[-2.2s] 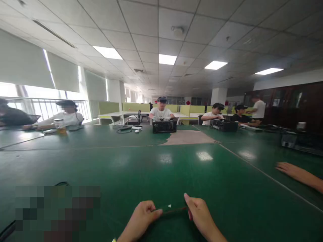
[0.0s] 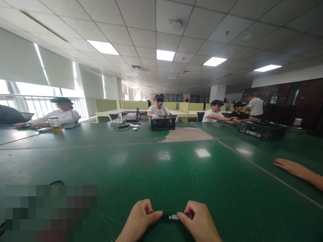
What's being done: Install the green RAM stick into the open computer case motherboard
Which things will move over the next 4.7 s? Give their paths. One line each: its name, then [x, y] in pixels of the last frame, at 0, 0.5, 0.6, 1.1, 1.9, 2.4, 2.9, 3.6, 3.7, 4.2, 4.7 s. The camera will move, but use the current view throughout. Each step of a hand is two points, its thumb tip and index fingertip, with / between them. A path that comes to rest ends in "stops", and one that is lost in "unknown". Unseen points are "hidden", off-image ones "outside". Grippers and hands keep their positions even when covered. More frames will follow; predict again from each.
green RAM stick: [170, 216] [172, 211] [170, 212] [171, 208] [171, 215] [171, 213] [172, 208] [173, 202] [183, 187] [172, 210] [170, 217]
left hand: [163, 211]/[150, 215] [162, 202]/[153, 210] [160, 199]/[154, 209] [161, 205]/[157, 205] [163, 212]/[154, 214] [164, 206]/[158, 214] [163, 212]/[160, 213] [158, 204]/[155, 197] [157, 202]/[155, 198] [159, 200]/[157, 196] [161, 209]/[159, 208]
right hand: [180, 213]/[187, 219] [182, 205]/[185, 217] [183, 204]/[185, 215] [185, 207]/[184, 206] [183, 212]/[188, 216] [184, 205]/[186, 207] [184, 207]/[184, 203] [184, 207]/[187, 213] [189, 201]/[192, 209] [183, 207]/[188, 217] [182, 209]/[187, 219]

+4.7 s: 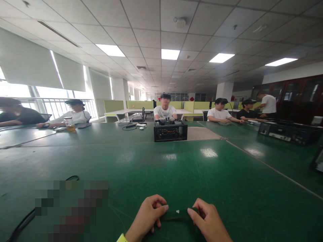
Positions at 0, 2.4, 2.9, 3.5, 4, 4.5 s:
open black computer case: [318, 161] [239, 159] [227, 159] [187, 160] [187, 166] [187, 166]
left hand: [168, 206]/[166, 205] [220, 164]/[213, 159] [189, 145]/[183, 146] [161, 173]/[150, 177] [190, 197]/[194, 180] [185, 156]/[185, 153]

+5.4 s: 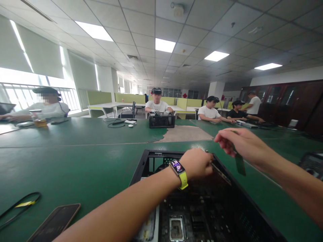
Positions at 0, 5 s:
red graphics card: [217, 171] [191, 166]
left hand: [212, 169]/[208, 166] [183, 202]/[187, 193]
right hand: [219, 134]/[216, 144] [192, 195]/[192, 190]

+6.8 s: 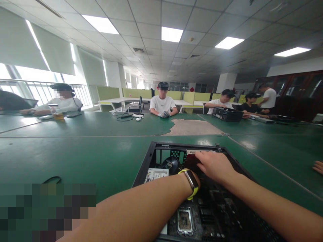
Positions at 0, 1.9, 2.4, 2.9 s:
red graphics card: [196, 161] [215, 179] [230, 206] [234, 212]
right hand: [200, 165]/[198, 159] [222, 179]/[219, 178] [230, 184]/[225, 180] [208, 189]/[204, 185]

